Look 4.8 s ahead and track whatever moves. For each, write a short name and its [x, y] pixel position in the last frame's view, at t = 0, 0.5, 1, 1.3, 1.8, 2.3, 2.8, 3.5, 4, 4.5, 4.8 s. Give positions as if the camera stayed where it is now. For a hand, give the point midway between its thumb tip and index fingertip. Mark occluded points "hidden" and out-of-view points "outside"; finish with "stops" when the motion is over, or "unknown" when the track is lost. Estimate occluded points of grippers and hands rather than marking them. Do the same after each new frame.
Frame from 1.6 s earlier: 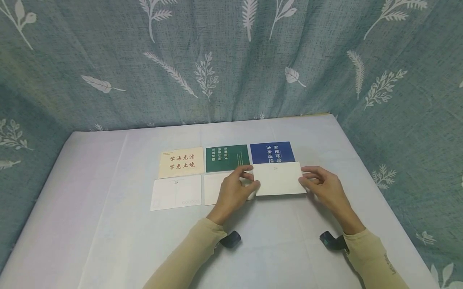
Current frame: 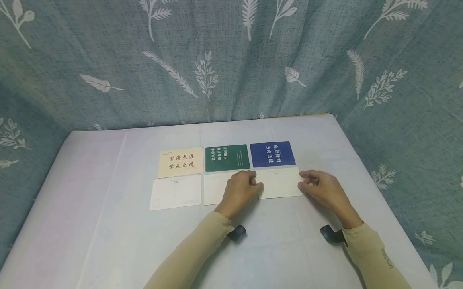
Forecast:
cream postcard with calligraphy and a white back: [181, 162] [181, 162] [181, 162] [181, 162] [181, 162] [181, 162] [180, 162] [180, 162] [181, 161] [181, 152] [184, 152]
left hand: [251, 183] [242, 179] [199, 168] [171, 166] [151, 166] [154, 164] [157, 167] [158, 168] [157, 163] [151, 150] [154, 153]
right hand: [294, 179] [292, 172] [268, 162] [246, 158] [212, 161] [196, 161] [193, 166] [194, 167] [195, 165] [196, 149] [202, 148]

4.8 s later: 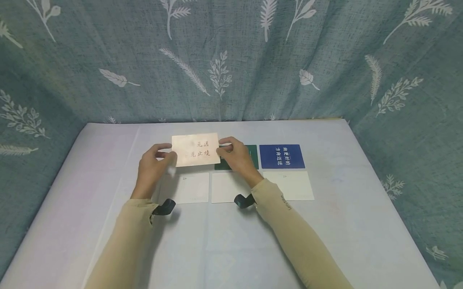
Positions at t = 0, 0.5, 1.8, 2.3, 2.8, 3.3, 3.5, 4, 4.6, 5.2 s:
cream postcard with calligraphy and a white back: [195, 149] [198, 153] [195, 153] [196, 155] [197, 155] [196, 157] [196, 156] [193, 151] [189, 153] [190, 157]
right hand: [213, 146] [215, 150] [212, 150] [214, 148] [213, 151] [213, 152] [213, 152] [211, 150] [206, 154] [206, 158]

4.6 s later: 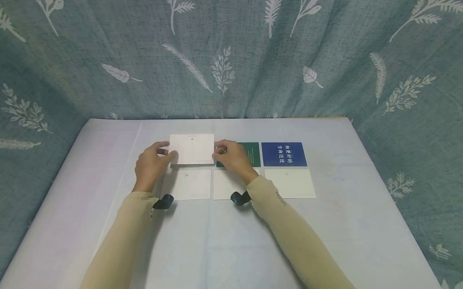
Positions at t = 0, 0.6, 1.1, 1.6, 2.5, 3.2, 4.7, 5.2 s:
left hand: [166, 147] [169, 152] [169, 154] [167, 154] [194, 153] [213, 156] [216, 154] [213, 147]
right hand: [209, 150] [208, 155] [209, 155] [209, 154] [235, 149] [251, 154] [252, 155] [257, 146]

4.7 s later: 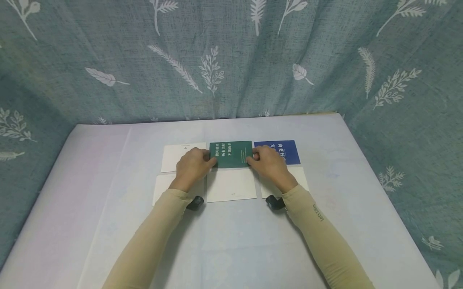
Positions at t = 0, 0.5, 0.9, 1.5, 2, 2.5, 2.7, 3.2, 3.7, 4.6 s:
right hand: [244, 155] [249, 146] [248, 150] [247, 153] [248, 153] [248, 155] [249, 155] [249, 150] [247, 154] [247, 154]

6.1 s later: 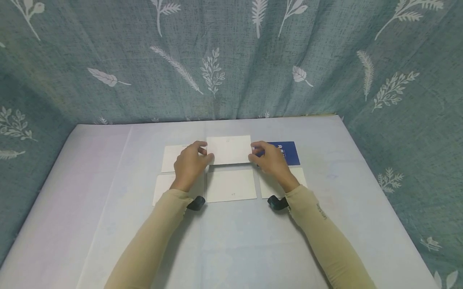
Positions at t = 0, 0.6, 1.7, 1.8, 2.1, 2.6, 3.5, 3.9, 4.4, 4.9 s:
blue postcard with a white back: [277, 153] [277, 153] [277, 153] [277, 153] [277, 153] [277, 154] [277, 154] [278, 152] stops
left hand: [203, 149] [205, 156] [211, 152] [219, 152] [236, 153] [252, 154] [254, 156] [255, 153] [251, 143] [249, 147]
right hand: [244, 150] [244, 156] [265, 149] [273, 149] [286, 150] [292, 153] [288, 154] [290, 150] [295, 143] [295, 148]

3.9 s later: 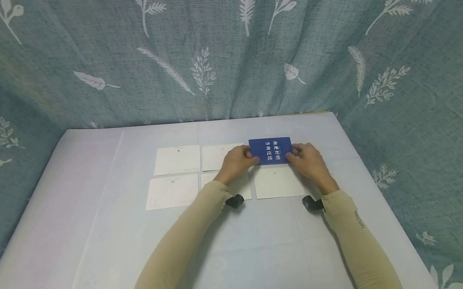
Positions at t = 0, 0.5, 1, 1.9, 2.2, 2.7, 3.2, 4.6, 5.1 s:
left hand: [248, 153] [244, 143] [242, 147] [243, 149] [242, 149] [241, 148] [240, 148] stops

